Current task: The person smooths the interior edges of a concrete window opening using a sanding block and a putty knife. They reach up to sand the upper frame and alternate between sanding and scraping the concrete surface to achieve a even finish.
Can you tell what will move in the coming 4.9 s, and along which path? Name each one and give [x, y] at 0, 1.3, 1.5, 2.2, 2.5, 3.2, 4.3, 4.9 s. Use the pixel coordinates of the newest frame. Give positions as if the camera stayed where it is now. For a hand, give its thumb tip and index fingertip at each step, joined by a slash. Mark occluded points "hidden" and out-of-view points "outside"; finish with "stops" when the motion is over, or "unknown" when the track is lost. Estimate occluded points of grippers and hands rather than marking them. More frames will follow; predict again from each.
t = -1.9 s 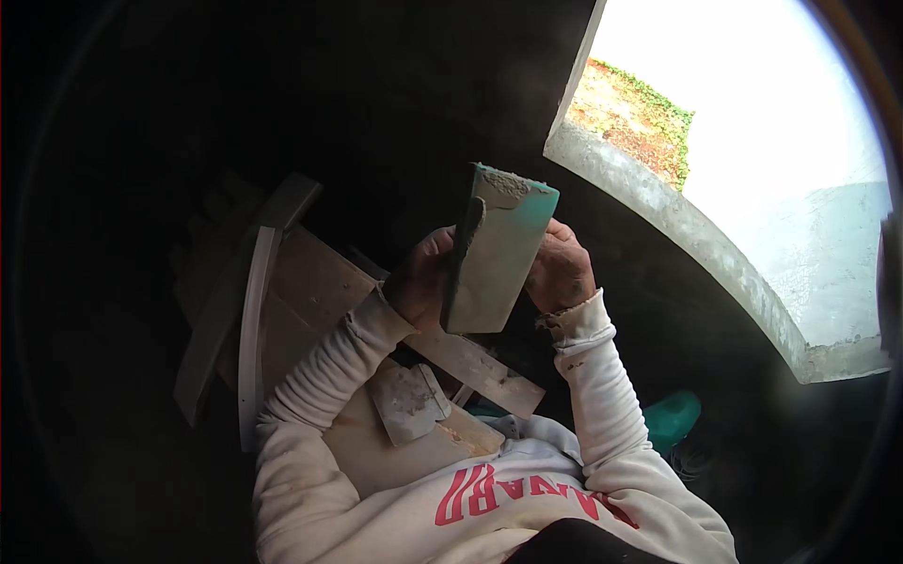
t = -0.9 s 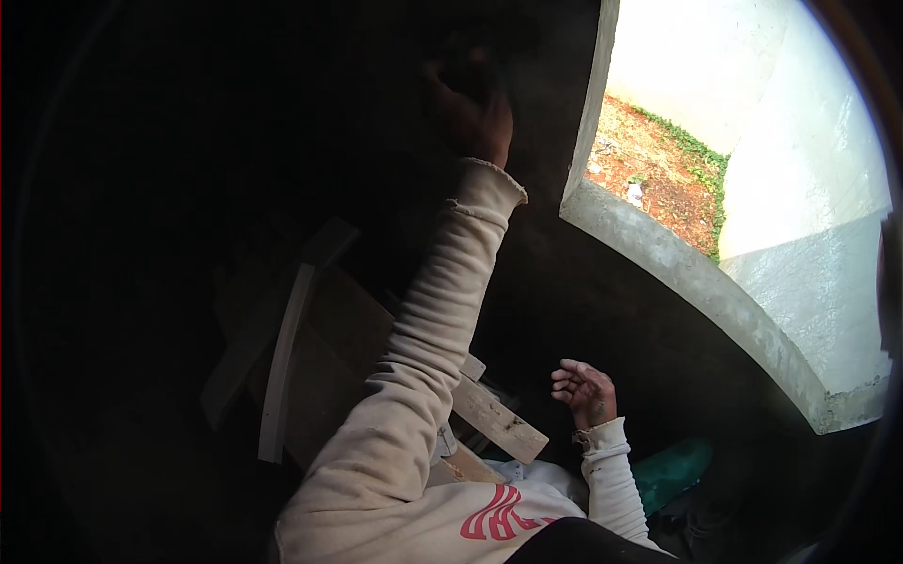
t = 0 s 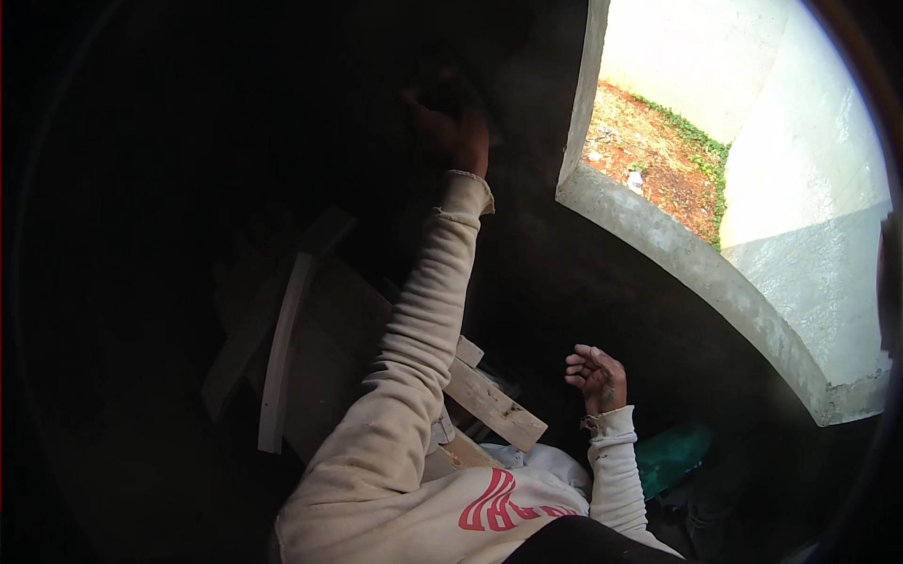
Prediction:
green rectangular sanding float with handle: [473, 99] [521, 52] [521, 127] [527, 51] [451, 59] [495, 106] [477, 44] outside
left hand: [449, 78]/[421, 80] [507, 19]/[471, 25] [522, 82]/[489, 80] [517, 12]/[474, 20] [442, 29]/[411, 42] [497, 93]/[464, 97] [450, 9]/[424, 27] outside
right hand: [600, 346]/[580, 344] [610, 353]/[593, 351] [607, 351]/[590, 350] [611, 358]/[595, 358] [616, 358]/[600, 358] [612, 359]/[597, 360] [611, 360]/[596, 362] [610, 344]/[597, 348]

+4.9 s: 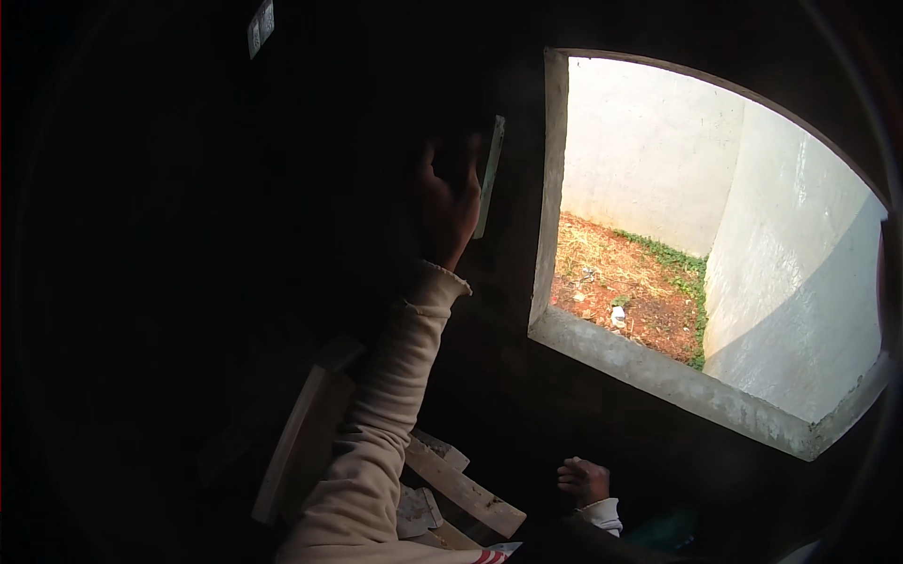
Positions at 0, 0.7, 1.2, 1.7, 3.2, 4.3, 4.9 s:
green rectangular sanding float with handle: [488, 176] [476, 185] [478, 314] [482, 285] [493, 287] [433, 267] [466, 411]
left hand: [480, 134]/[455, 145] [465, 147]/[438, 155] [477, 287]/[459, 283] [472, 258]/[462, 247] [477, 269]/[466, 252] [416, 243]/[409, 238] [468, 387]/[471, 369]
right hand: [579, 452]/[568, 458] [589, 461]/[578, 465] [591, 463]/[580, 468] [587, 467]/[577, 470] [589, 473]/[579, 477] [588, 493]/[579, 492] [541, 493]/[533, 490]

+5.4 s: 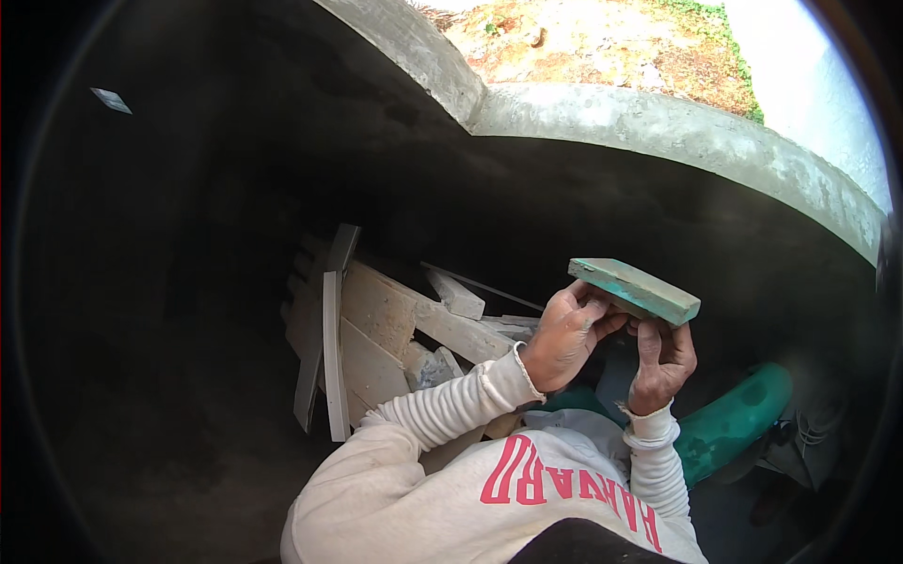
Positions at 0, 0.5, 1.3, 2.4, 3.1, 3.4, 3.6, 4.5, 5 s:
green rectangular sanding float with handle: [634, 290] [795, 438] hidden hidden hidden [749, 486] [778, 486] [546, 128] [584, 90]
left hand: [614, 292]/[621, 270] [563, 297]/[562, 290] [500, 288]/[479, 322] [511, 280]/[493, 304] [500, 283]/[487, 304] [525, 280]/[513, 303] [533, 283]/[527, 307] [565, 277]/[566, 295] [565, 277]/[566, 294]
right hand: [644, 320]/[653, 294] [797, 458]/[814, 435] [702, 479]/[707, 476] [713, 482]/[720, 476] [714, 470]/[715, 470] [761, 482]/[758, 471] [790, 479]/[787, 462] [559, 118]/[562, 92] [588, 75]/[599, 55]

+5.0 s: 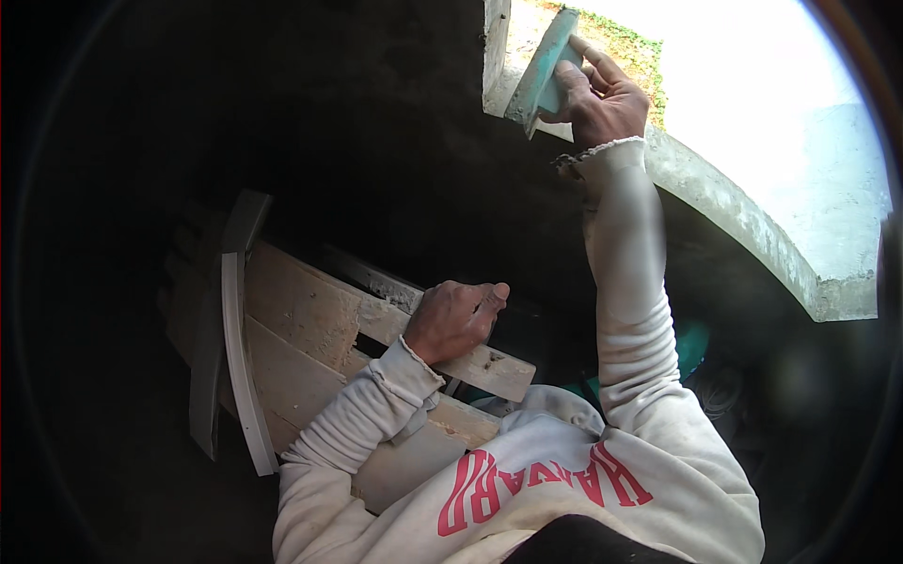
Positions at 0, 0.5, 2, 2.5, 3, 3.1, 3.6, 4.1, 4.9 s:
green rectangular sanding float with handle: [543, 70] [546, 39] [525, 9] [525, 3] outside [536, 1] [525, 36] [511, 35] [480, 192]
left hand: [506, 285]/[498, 299] [505, 284]/[495, 299] [506, 278]/[494, 296] [504, 278]/[494, 298] [506, 276]/[495, 298] [507, 278]/[494, 297] [504, 277]/[493, 297] [506, 281]/[494, 294] [470, 210]/[462, 177]
right hand: [562, 57]/[567, 36] [575, 35]/[577, 9] [549, 5]/outside outside outside outside [547, 22]/[545, 22] [546, 17]/[542, 23] [506, 229]/[496, 209]

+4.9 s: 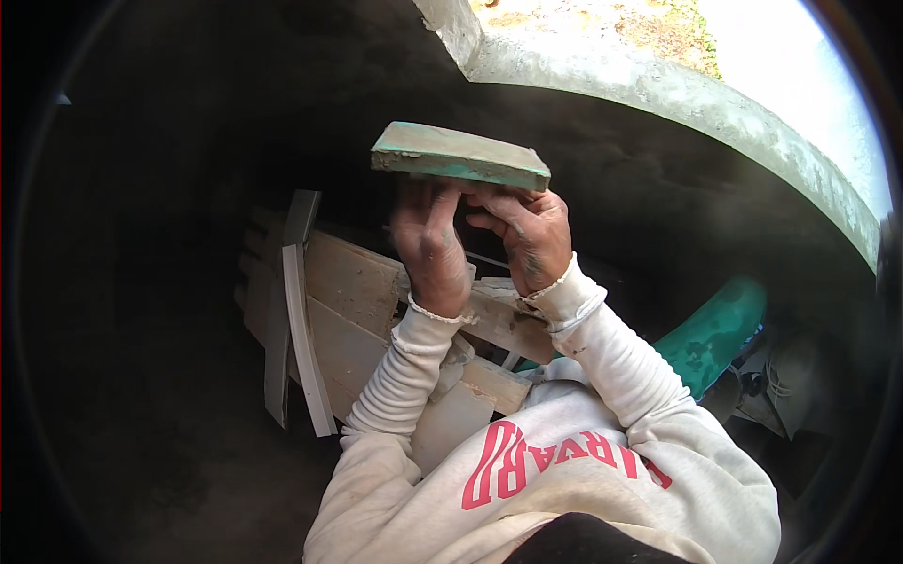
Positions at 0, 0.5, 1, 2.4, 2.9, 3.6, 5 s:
green rectangular sanding float with handle: [460, 157] [388, 38] [375, 69] outside outside outside [334, 62]
left hand: [446, 175]/[437, 147] [367, 30]/[350, 49] [354, 57]/[345, 76] outside outside outside [294, 75]/[301, 75]
right hand: [496, 187]/[488, 169] [588, 262]/[582, 266] [615, 272]/[610, 272] [612, 267]/[608, 270] [612, 267]/[609, 270] [606, 268]/[604, 272] [601, 255]/[596, 258]

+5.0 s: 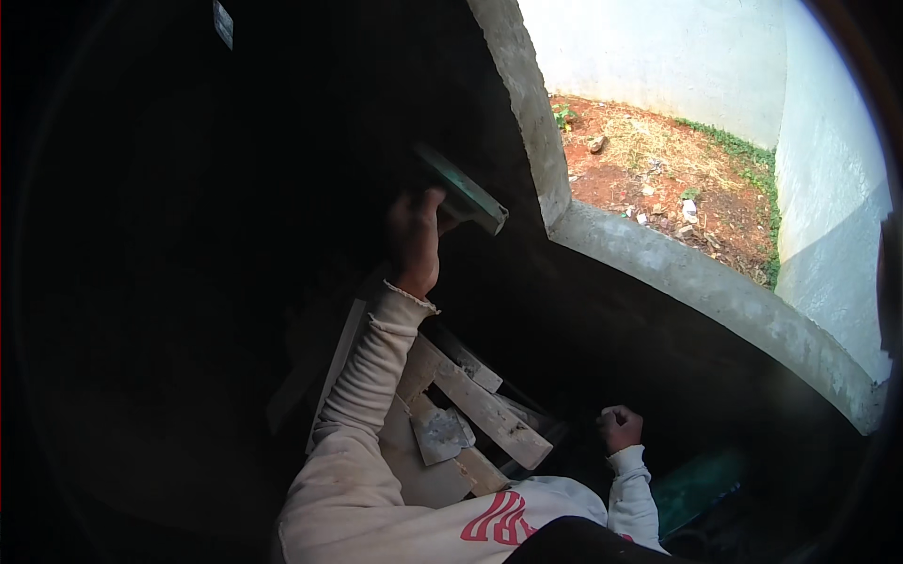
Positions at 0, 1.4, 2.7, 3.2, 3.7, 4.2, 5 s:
green rectangular sanding float with handle: [461, 189] [574, 113] [577, 132] [570, 141] [549, 183] [569, 159] [594, 168]
left hand: [431, 185]/[435, 185] [460, 378]/[464, 368] [467, 381]/[468, 376] [477, 363]/[476, 360] stops
right hand: [604, 407]/[600, 410] [581, 89]/[581, 89] [584, 122]/[588, 117] [579, 128]/[580, 105] [566, 178]/[557, 145] [579, 141]/[575, 122] [597, 146]/[592, 123]

